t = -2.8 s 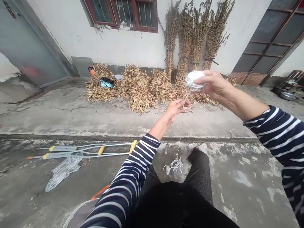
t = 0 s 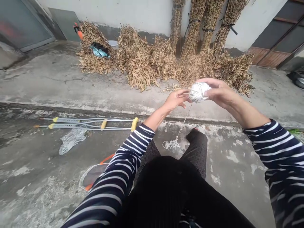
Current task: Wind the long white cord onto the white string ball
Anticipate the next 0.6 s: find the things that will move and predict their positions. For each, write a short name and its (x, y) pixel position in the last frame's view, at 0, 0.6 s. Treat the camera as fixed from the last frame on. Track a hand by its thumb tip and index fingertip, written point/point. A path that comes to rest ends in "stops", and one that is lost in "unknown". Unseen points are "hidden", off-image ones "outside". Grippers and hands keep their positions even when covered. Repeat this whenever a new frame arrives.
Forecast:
white string ball: (199, 92) (207, 76)
left hand: (191, 99)/(192, 93) (196, 95)/(196, 97)
right hand: (201, 95)/(196, 84) (208, 79)/(204, 72)

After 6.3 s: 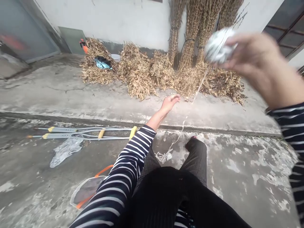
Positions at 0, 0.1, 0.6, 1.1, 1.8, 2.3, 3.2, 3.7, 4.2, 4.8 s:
white string ball: (220, 47) (204, 69) (197, 93) (213, 106) (201, 113) (207, 99) (203, 109) (192, 103) (206, 99) (195, 110)
long white cord: (183, 125) (171, 131) (182, 128) (167, 138) (173, 141) (171, 136) (174, 138) (179, 137) (177, 136) (174, 136)
left hand: (178, 99)/(180, 97) (182, 92)/(185, 91) (190, 102)/(191, 107) (167, 133)/(167, 137) (194, 117)/(194, 117) unknown
right hand: (223, 43)/(217, 40) (206, 65)/(202, 59) (201, 91)/(199, 86) (215, 109)/(215, 101) (203, 114)/(201, 107) (206, 102)/(207, 95) (202, 110)/(205, 104) (192, 108)/(194, 98) (201, 105)/(207, 95) (194, 114)/(192, 107)

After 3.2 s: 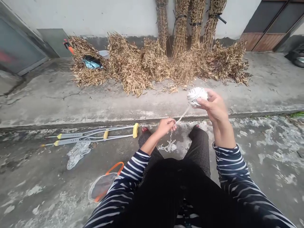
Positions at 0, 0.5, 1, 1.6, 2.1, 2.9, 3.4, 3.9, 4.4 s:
white string ball: (197, 97) (184, 92) (200, 85) (191, 99) (186, 114) (186, 123) (198, 112) (193, 116) (197, 119)
long white cord: (171, 132) (175, 130) (173, 130) (171, 130) (168, 129) (169, 127) (165, 126) (178, 135) (172, 128)
left hand: (175, 125)/(176, 127) (183, 104)/(181, 96) (181, 118)/(180, 120) (171, 111)/(171, 118) (175, 105)/(175, 109) (179, 104)/(180, 108) (171, 107)/(168, 112) (188, 112)/(189, 107) (187, 102)/(185, 107)
right hand: (196, 98)/(200, 91) (184, 98)/(186, 86) (194, 93)/(201, 80) (191, 103)/(188, 95) (188, 120)/(184, 102) (191, 125)/(186, 116) (199, 116)/(191, 110) (198, 116)/(192, 109) (199, 116)/(191, 111)

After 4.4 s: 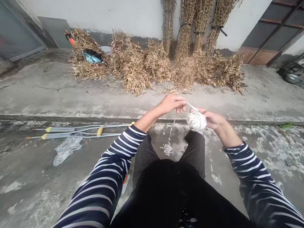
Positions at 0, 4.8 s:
white string ball: (196, 121) (248, 3)
long white cord: (171, 129) (181, 107)
left hand: (189, 104)/(186, 109) (176, 107)/(177, 105)
right hand: (199, 118)/(191, 114) (242, 14)/(234, 5)

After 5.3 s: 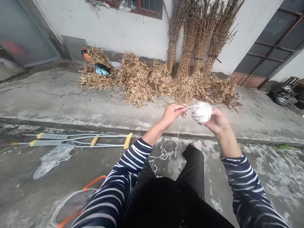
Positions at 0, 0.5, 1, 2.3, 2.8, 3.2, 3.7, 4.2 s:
white string ball: (201, 113) (191, 128) (191, 119) (190, 129) (199, 117) (196, 112) (187, 127) (188, 142)
long white cord: (179, 132) (170, 136) (169, 143) (167, 152) (169, 149) (172, 152) (166, 152) (162, 153)
left hand: (187, 110)/(187, 113) (175, 109)/(174, 117) (175, 125)/(174, 135) (185, 127)/(186, 125) (182, 130)/(180, 135) (183, 138)/(181, 142) (177, 133)/(175, 137) (177, 131)/(175, 135)
right hand: (206, 114)/(198, 105) (192, 130)/(190, 123) (191, 125)/(192, 117) (194, 129)/(188, 121) (202, 118)/(200, 112) (198, 114)/(201, 106) (189, 131)/(184, 125) (192, 142)/(184, 132)

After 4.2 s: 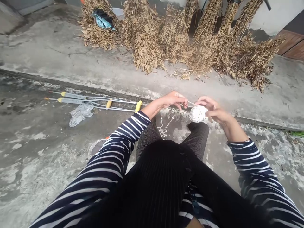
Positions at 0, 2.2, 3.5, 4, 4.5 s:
long white cord: (170, 121) hidden (184, 108) (191, 104) (204, 97)
left hand: (188, 101)/(186, 105) (181, 107)/(183, 108) (177, 116)/(177, 116) unknown

